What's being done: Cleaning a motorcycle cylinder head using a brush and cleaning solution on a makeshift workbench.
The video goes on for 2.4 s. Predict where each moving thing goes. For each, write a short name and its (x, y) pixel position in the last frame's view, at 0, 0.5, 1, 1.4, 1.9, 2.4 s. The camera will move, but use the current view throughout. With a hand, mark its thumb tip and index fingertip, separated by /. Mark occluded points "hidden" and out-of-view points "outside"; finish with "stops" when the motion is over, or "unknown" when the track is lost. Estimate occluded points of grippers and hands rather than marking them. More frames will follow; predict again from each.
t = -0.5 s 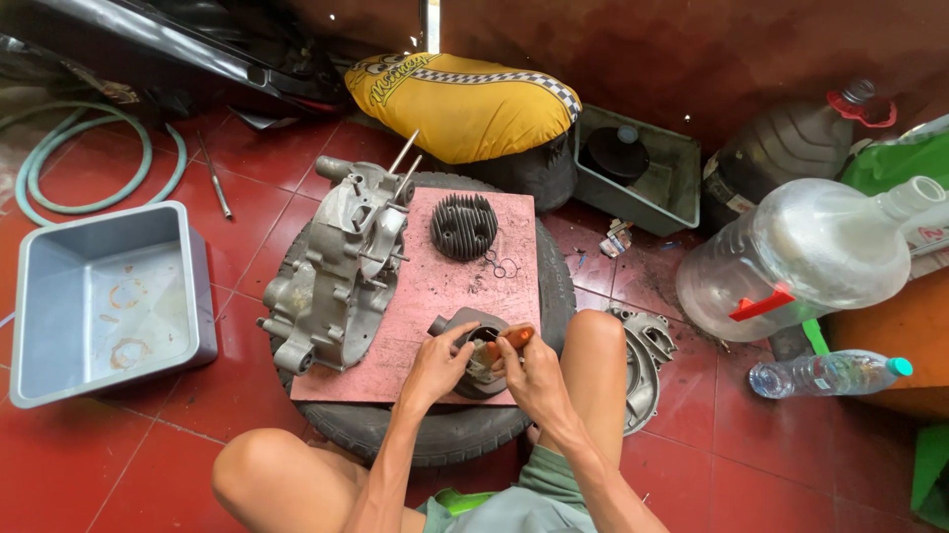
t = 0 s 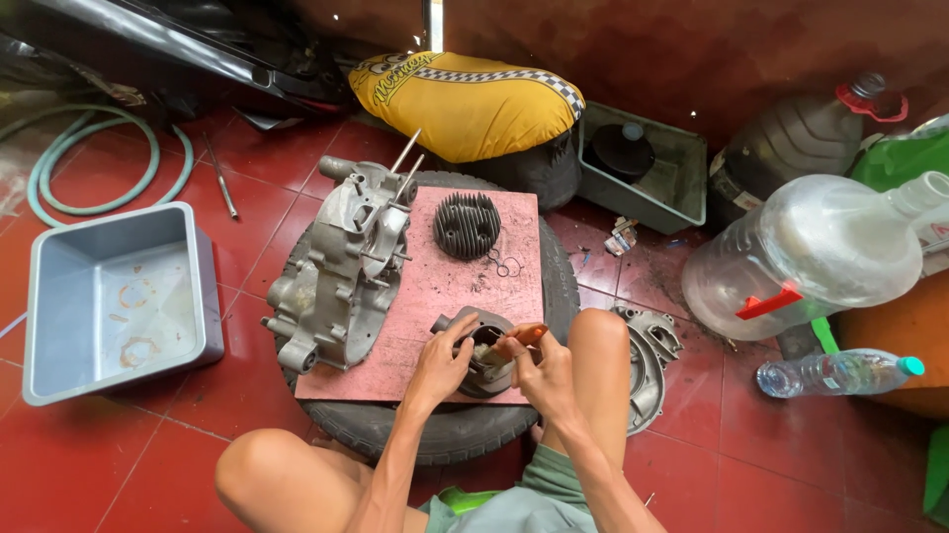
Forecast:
brush with orange-brown handle: (512, 345) (506, 344) (491, 327) (499, 324) (493, 335) (480, 346)
right hand: (509, 338)/(505, 336) (507, 340)/(506, 340) (483, 314)/(493, 327) (490, 313)/(495, 312) (486, 338)/(486, 333) (482, 351)/(479, 350)

